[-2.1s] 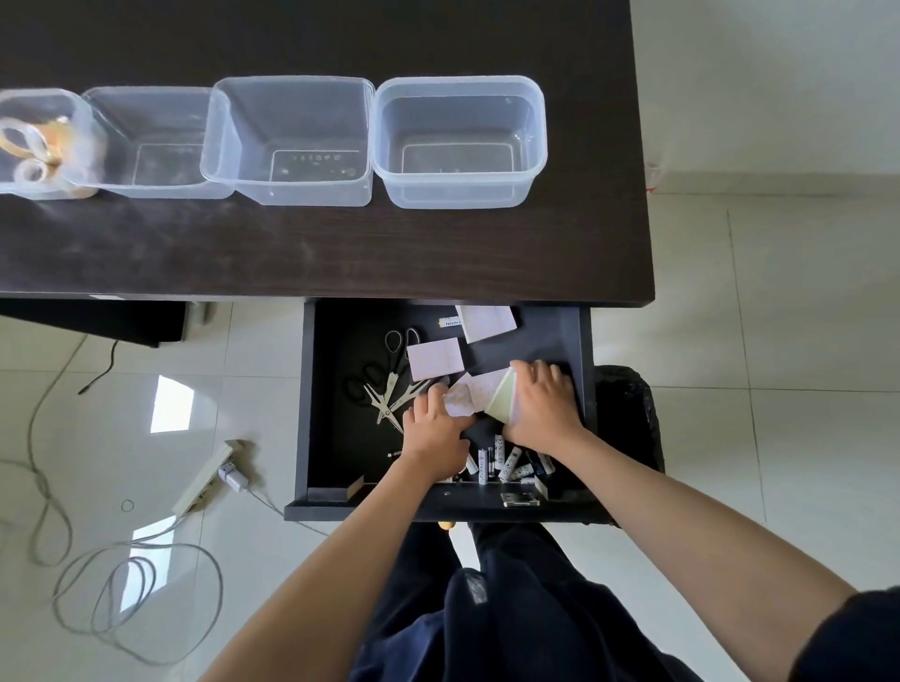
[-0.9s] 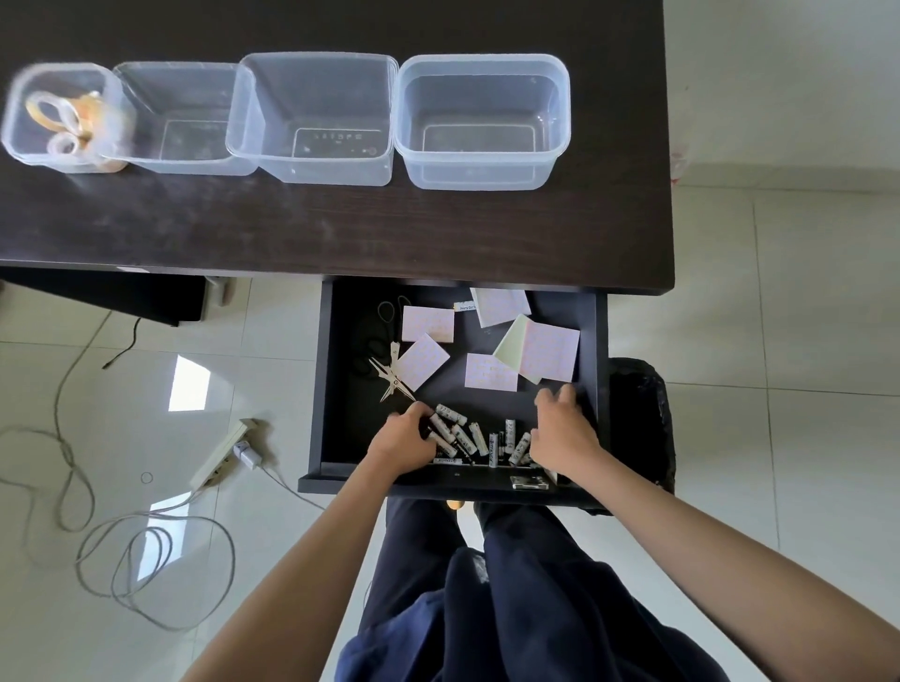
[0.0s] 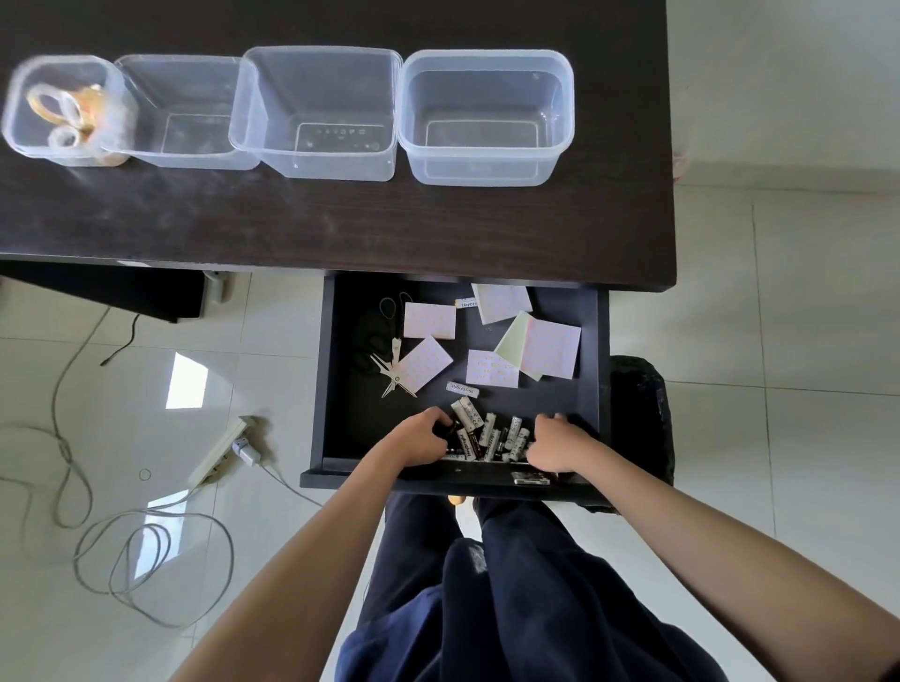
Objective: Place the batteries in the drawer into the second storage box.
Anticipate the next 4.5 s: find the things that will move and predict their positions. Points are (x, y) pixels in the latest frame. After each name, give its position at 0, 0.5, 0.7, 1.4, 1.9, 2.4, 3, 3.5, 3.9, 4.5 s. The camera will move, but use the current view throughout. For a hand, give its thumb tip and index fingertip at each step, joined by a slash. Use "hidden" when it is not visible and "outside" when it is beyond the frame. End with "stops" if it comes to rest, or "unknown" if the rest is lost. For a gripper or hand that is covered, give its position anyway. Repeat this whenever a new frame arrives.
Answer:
bunch of white batteries: (487, 432) (468, 425) (468, 424) (464, 443) (463, 447) (464, 446) (470, 439) (372, 313) (84, 66) (155, 102)
left hand: (438, 444)/(451, 425) (430, 432)/(430, 419) (434, 414)/(435, 391) (436, 445)/(450, 426) (439, 461)/(446, 449) (450, 462)/(450, 450) (440, 449)/(439, 437) (357, 329)/(354, 321) (140, 115)/(126, 102) (154, 115)/(174, 94)
right hand: (539, 449)/(541, 439) (507, 441)/(495, 425) (500, 425)/(489, 401) (495, 452)/(476, 430) (492, 455)/(475, 444) (465, 466)/(477, 459) (481, 452)/(486, 454) (387, 321)/(395, 325) (106, 86)/(125, 90) (182, 117)/(185, 100)

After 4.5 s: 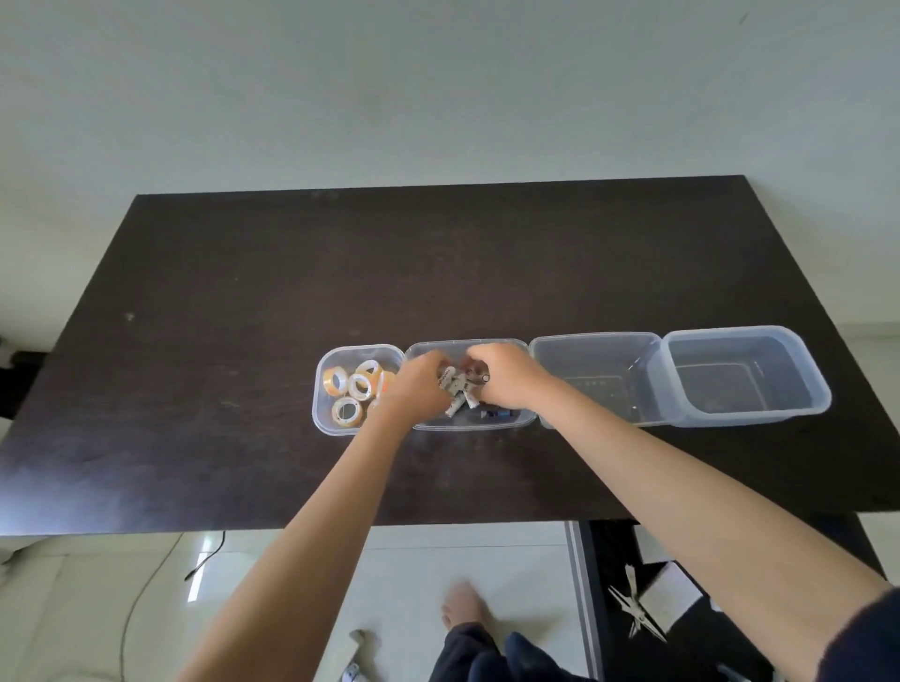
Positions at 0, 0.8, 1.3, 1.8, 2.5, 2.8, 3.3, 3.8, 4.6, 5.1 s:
bunch of black and white batteries: outside outside outside (726, 681) outside outside outside outside outside outside
white battery: (687, 515) (687, 515) (687, 515) (687, 515) (687, 515) (683, 520) (717, 650) (722, 659) (729, 663) (732, 675)
left hand: (442, 389)/(446, 366) (628, 535)/(627, 509) (694, 677)/(671, 645) outside/(698, 635) outside outside outside/(705, 678) outside/(669, 665) outside/(704, 663) outside
right hand: (471, 392)/(465, 374) (679, 533)/(665, 515) (781, 668)/(766, 641) outside/(740, 641) (730, 553)/(706, 540) (720, 550)/(691, 537) (754, 677)/(726, 664) (787, 649)/(763, 638) outside/(722, 649) outside

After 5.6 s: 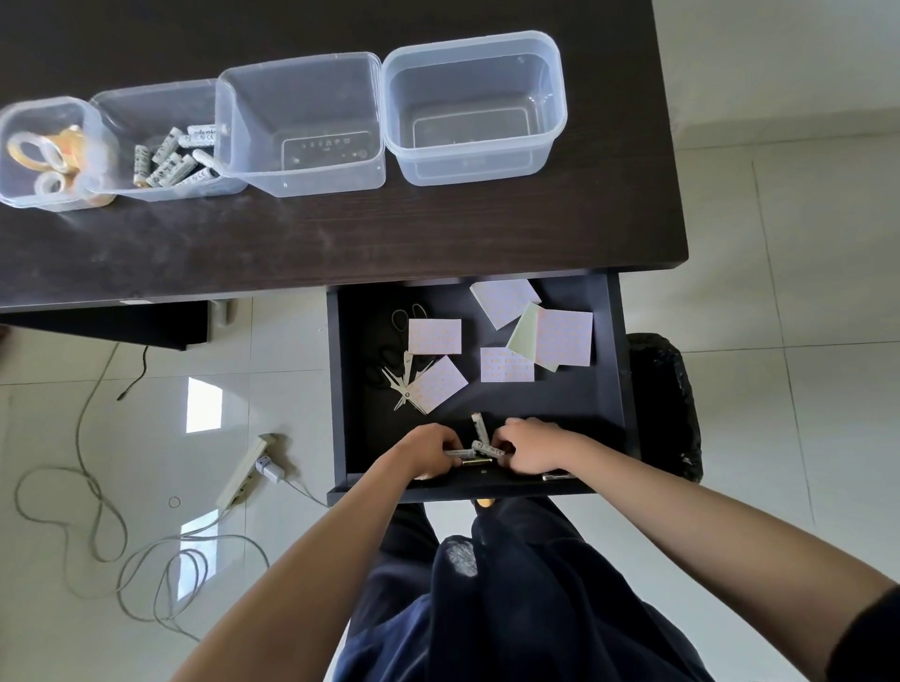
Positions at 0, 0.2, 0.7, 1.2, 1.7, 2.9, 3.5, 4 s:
bunch of black and white batteries: (477, 453) (474, 451) (474, 453) (470, 455) (475, 455) (462, 425) (224, 206) (165, 142)
left hand: (460, 459)/(460, 453) (465, 462)/(461, 456) (471, 463)/(467, 459) (454, 467)/(464, 460) (467, 469)/(475, 460) (437, 430)/(448, 425) (197, 219)/(200, 210) (126, 150)/(155, 134)
right hand: (497, 457)/(491, 444) (496, 459)/(494, 447) (487, 460)/(488, 451) (485, 467)/(477, 455) (501, 460)/(491, 448) (490, 432)/(482, 423) (238, 210)/(227, 193) (169, 146)/(159, 145)

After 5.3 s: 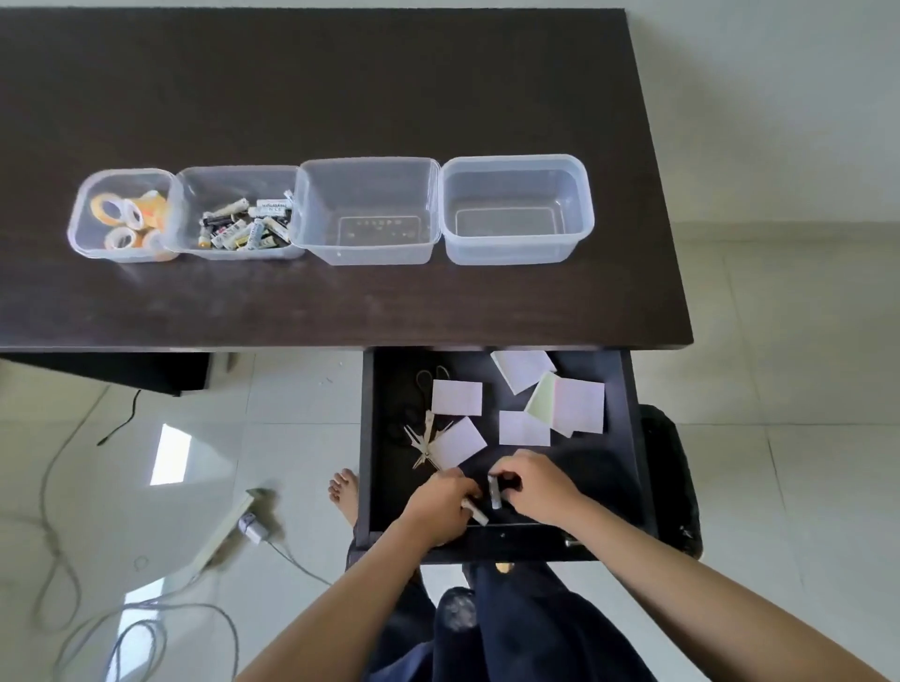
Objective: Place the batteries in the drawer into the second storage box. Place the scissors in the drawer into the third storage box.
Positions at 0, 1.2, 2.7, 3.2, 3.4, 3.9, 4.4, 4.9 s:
white battery: (495, 491) (445, 425) hidden hidden hidden hidden hidden hidden
white battery: (475, 512) (395, 413) hidden hidden hidden hidden hidden hidden
pink rectangular sticky note pad: (457, 398) (457, 398) (457, 398) (457, 398) (457, 398) (457, 398) (457, 396) (483, 387)
pink rectangular sticky note pad: (457, 444) (457, 444) (457, 444) (457, 444) (456, 445) (472, 471) (477, 476) (477, 476)
left hand: (468, 506)/(480, 491) (388, 419)/(389, 411) (278, 335)/(283, 317) (435, 448)/(430, 414) (430, 451)/(428, 421) (433, 461)/(432, 431) (436, 469)/(432, 432) (432, 478)/(432, 435)
right hand: (507, 492)/(489, 474) (449, 436)/(453, 428) (327, 342)/(317, 332) (483, 462)/(477, 447) (482, 462)/(469, 440) (504, 484)/(483, 462) (475, 437)/(444, 405) (494, 451)/(491, 416)

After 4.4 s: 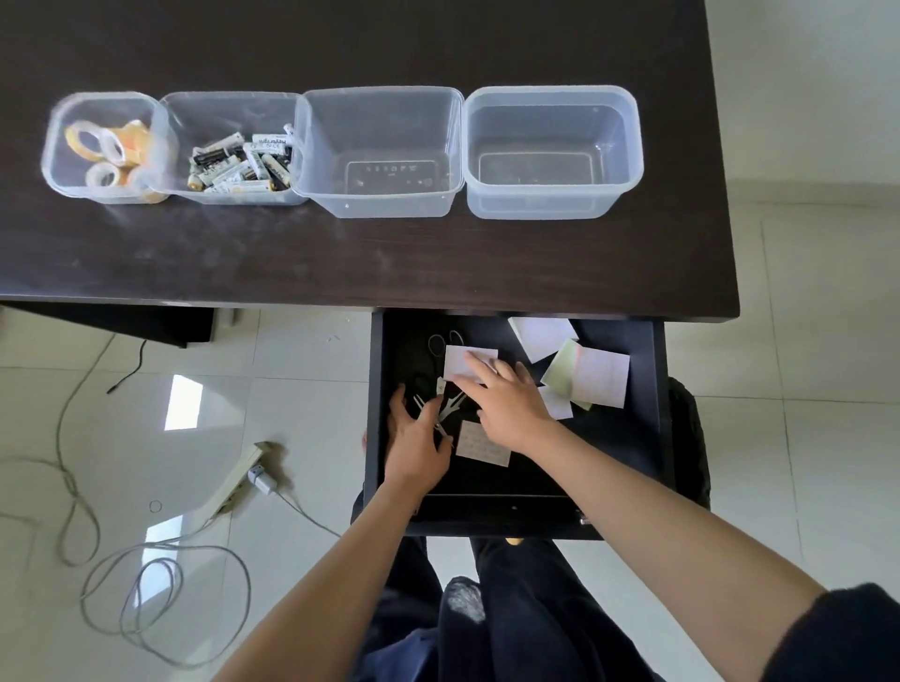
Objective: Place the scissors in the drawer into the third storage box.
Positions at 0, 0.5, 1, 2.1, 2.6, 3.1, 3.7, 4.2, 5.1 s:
black-handled scissors: (423, 401) (422, 401) (424, 399) (429, 404) (428, 404) (426, 404) (419, 400) (369, 228) (384, 192)
bunch of black-handled scissors: (442, 374) (442, 374) (453, 376) (465, 388) (470, 393) (468, 393) (479, 381) (465, 298) (408, 147)
pink rectangular sticky note pad: (471, 364) (509, 362) (522, 393) stops
left hand: (445, 436)/(442, 398) (440, 446)/(442, 401) (444, 435)/(431, 389) (445, 425)/(435, 399) (440, 423)/(436, 401) (439, 424)/(437, 402) (434, 419)/(433, 396) (369, 252)/(377, 216) (340, 146)/(355, 90)
right hand: (487, 406)/(455, 371) (506, 420)/(505, 384) (486, 406)/(459, 363) (487, 396)/(465, 366) (481, 399)/(448, 358) (483, 404)/(453, 369) (503, 395)/(469, 349) (481, 327)/(464, 247) (404, 177)/(425, 92)

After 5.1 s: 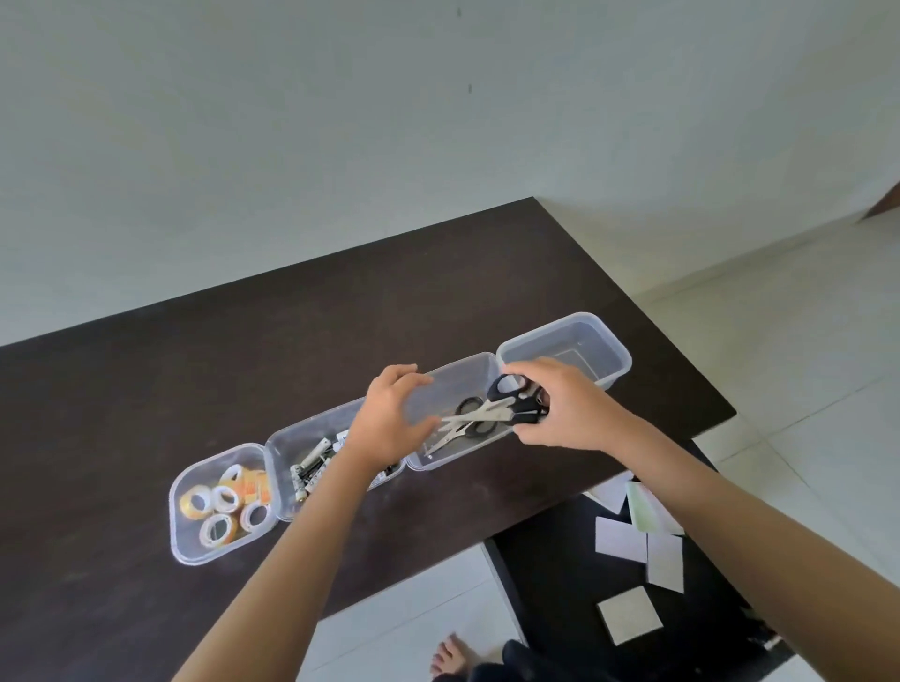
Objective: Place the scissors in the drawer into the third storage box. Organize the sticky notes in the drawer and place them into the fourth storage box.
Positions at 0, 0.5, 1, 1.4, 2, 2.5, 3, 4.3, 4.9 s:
bunch of black-handled scissors: (503, 408) (453, 424) (463, 420) stops
pale pink square sticky note pad: (610, 492) (610, 492) (610, 492) (610, 492) (610, 492) (602, 503) (582, 541) (655, 521) (667, 509)
pink square sticky note pad: (671, 518) hidden hidden hidden (657, 504) (666, 536) (680, 549) (678, 513) (687, 513)
light green sticky note pad: (644, 508) (644, 508) (644, 508) (642, 507) (640, 507) (646, 536) (652, 555) (708, 570) (708, 570)
left hand: (436, 421)/(430, 380) (432, 469)/(389, 392) (438, 466)/(408, 406) (571, 531)/(558, 490) (633, 563)/(604, 524) (624, 544)/(597, 502) (603, 558)/(568, 541) (639, 529)/(632, 503) (659, 514)/(641, 487)
right hand: (513, 429)/(499, 370) (471, 433)/(451, 390) (497, 414)/(485, 386) (623, 503)/(615, 488) (660, 526)/(646, 478) (657, 557)/(645, 509) (672, 580)/(657, 514) (669, 486)/(668, 475) (674, 493)/(674, 460)

